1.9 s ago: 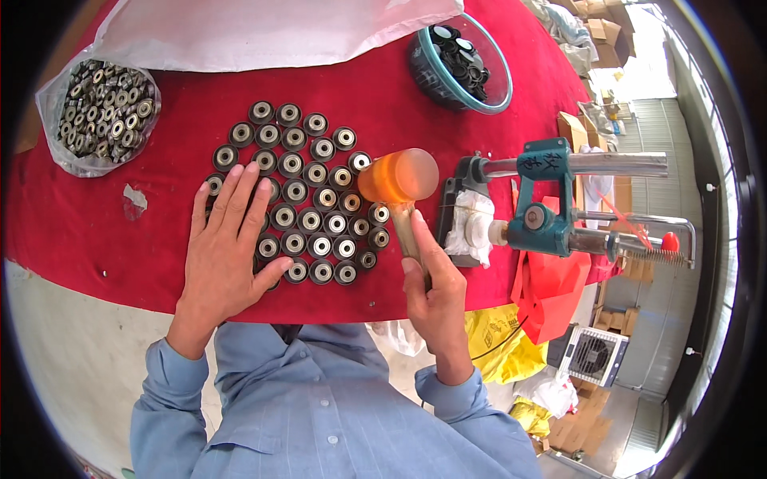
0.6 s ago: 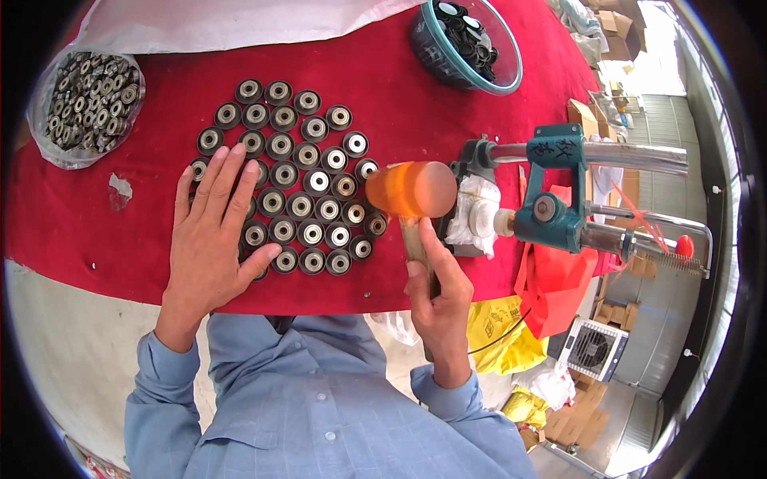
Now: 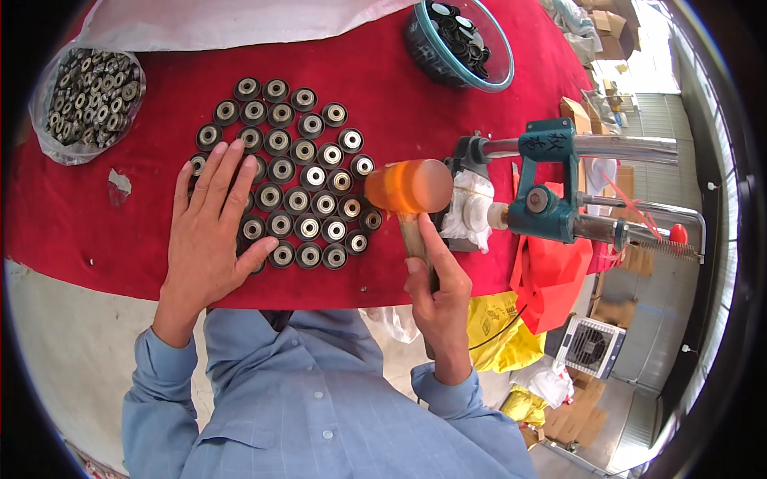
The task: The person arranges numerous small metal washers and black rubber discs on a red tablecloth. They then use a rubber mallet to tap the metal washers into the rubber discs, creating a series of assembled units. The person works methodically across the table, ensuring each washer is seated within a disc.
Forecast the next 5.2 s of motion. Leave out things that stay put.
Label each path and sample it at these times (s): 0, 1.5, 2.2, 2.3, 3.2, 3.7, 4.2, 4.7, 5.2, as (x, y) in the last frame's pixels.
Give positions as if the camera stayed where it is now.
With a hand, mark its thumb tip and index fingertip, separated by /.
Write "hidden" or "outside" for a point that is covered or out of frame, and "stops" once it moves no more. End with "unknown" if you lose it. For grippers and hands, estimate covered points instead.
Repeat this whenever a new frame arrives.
orange rubber mallet with wooden handle: (410, 208) (397, 225) (383, 198) (386, 190) (365, 120) (346, 74) (327, 100) (331, 89) (378, 133)
right hand: (414, 260)/(423, 216) (405, 277)/(411, 234) (398, 250)/(402, 203) (398, 246)/(402, 197) (380, 179)/(383, 125) (353, 137)/(355, 81) (348, 159)/(351, 97) (348, 155)/(349, 96) (383, 201)/(392, 144)

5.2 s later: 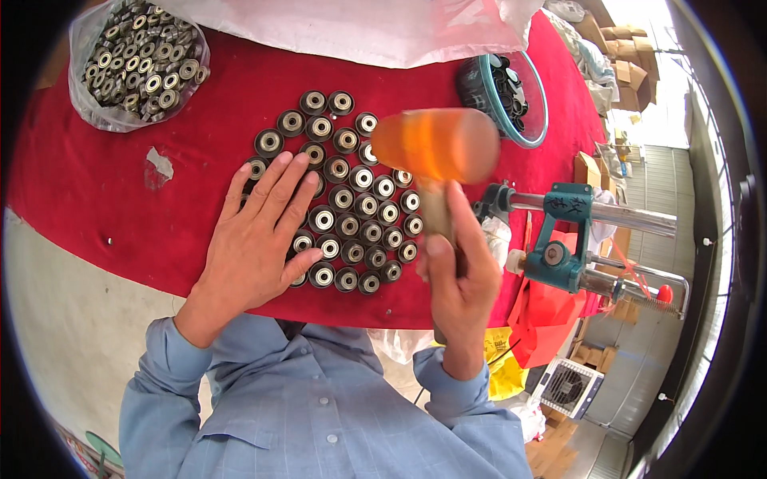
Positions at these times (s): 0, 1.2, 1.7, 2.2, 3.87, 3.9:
orange rubber mallet with wooden handle: (434, 176) (402, 217) (406, 244) (412, 277) (388, 273) (390, 272)
right hand: (428, 238)/(445, 188) (400, 272)/(416, 227) (409, 297)/(422, 257) (415, 324)/(426, 289) (397, 320)/(405, 284) (398, 319)/(407, 282)

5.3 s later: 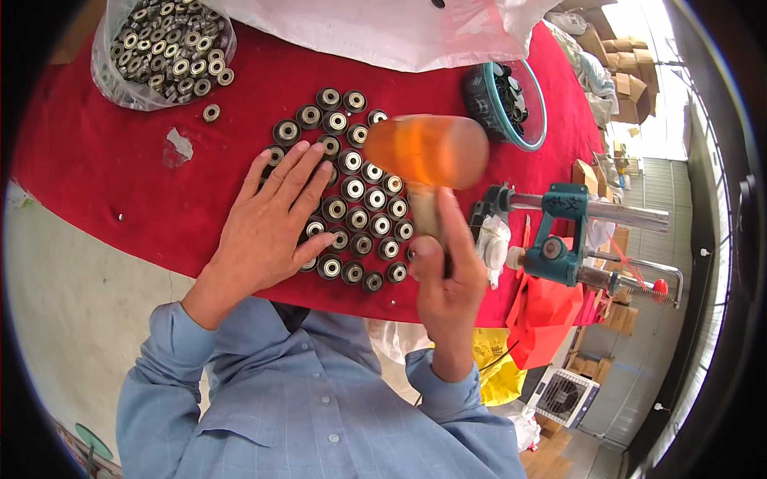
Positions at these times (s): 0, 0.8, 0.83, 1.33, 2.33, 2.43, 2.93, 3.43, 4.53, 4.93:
orange rubber mallet with wooden handle: (424, 180) (391, 111) (388, 109) (383, 96) (365, 121) (383, 117) (378, 122) (395, 138) (396, 203) (370, 225)
right hand: (412, 236)/(423, 189) (408, 163)/(416, 118) (401, 160)/(409, 116) (399, 147)/(406, 100) (382, 177)/(388, 127) (398, 177)/(408, 127) (394, 182)/(401, 129) (398, 207)/(407, 154) (413, 254)/(424, 211) (389, 273)/(397, 229)

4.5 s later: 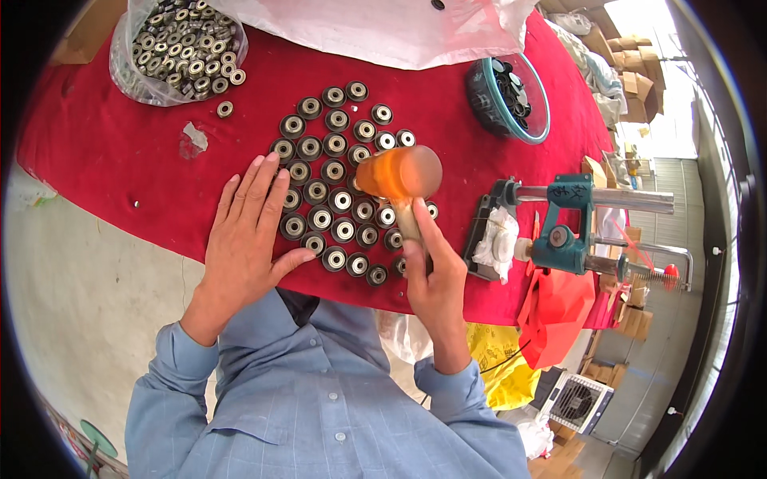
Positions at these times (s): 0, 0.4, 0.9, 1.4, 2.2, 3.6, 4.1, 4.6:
orange rubber mallet with wooden handle: (400, 194) (375, 214) (365, 224) (392, 237) (391, 259) (450, 247) (462, 252) (474, 255)
left hand: (310, 258)/(283, 172) (340, 287)/(290, 195) (332, 274)/(274, 190) (329, 274)/(268, 193) (328, 268)/(265, 193) (364, 296)/(331, 229) (399, 268)/(408, 204) (410, 221)/(410, 162)
right hand: (418, 243)/(427, 201) (395, 261)/(401, 217) (385, 273)/(387, 227) (397, 288)/(408, 242) (402, 312)/(407, 272) (446, 291)/(463, 255) (457, 290)/(473, 259) (463, 293)/(481, 264)

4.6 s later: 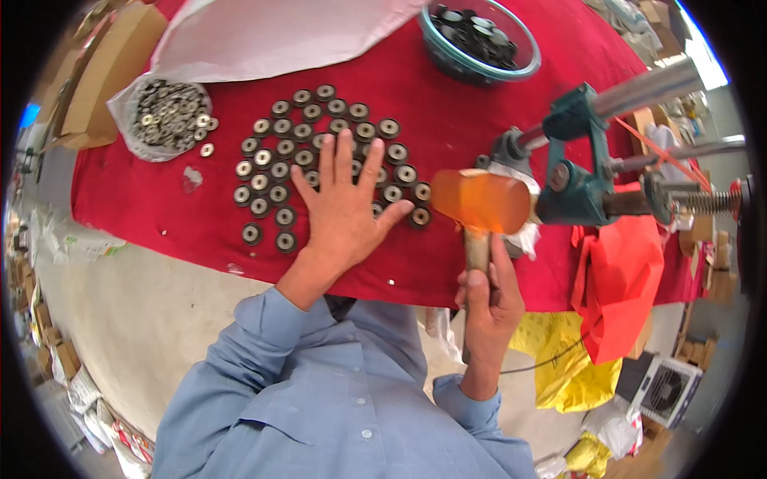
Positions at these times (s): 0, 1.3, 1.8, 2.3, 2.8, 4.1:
orange rubber mallet with wooden handle: (478, 228) (450, 225) (455, 230) (453, 230) (348, 116) (326, 81)
left hand: (402, 203)/(380, 142) (218, 128)/(216, 116) (158, 97)/(155, 90) (203, 160)/(193, 146) (256, 206)/(244, 172) (280, 223)/(263, 166)
right hand: (470, 274)/(490, 237) (450, 271)/(466, 234) (455, 272)/(472, 237) (447, 277)/(466, 238) (366, 194)/(370, 129) (333, 122)/(348, 82)

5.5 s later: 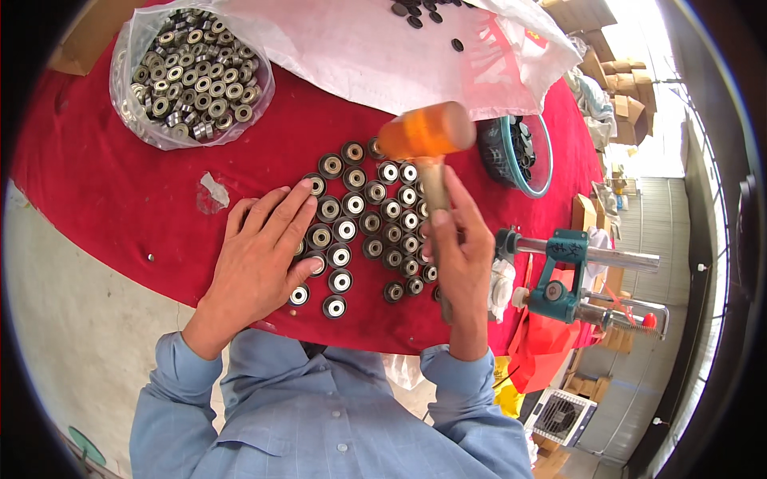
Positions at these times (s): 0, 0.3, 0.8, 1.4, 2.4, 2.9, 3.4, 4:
orange rubber mallet with wooden handle: (429, 162) (447, 167) (410, 187) (400, 223) (382, 219) (392, 224) (415, 249) (422, 232)
left hand: (309, 264)/(307, 201) (309, 259)/(306, 199) (296, 245)/(299, 205) (293, 243)/(301, 215) (286, 233)/(290, 217) (261, 224)/(268, 213) (265, 223)/(271, 212) (326, 327)/(301, 295)
right hand: (436, 214)/(444, 174) (450, 211)/(462, 175) (420, 251)/(429, 205) (405, 285)/(413, 237) (397, 279)/(404, 231) (402, 293)/(410, 243) (413, 305)/(424, 261) (431, 287)/(439, 246)

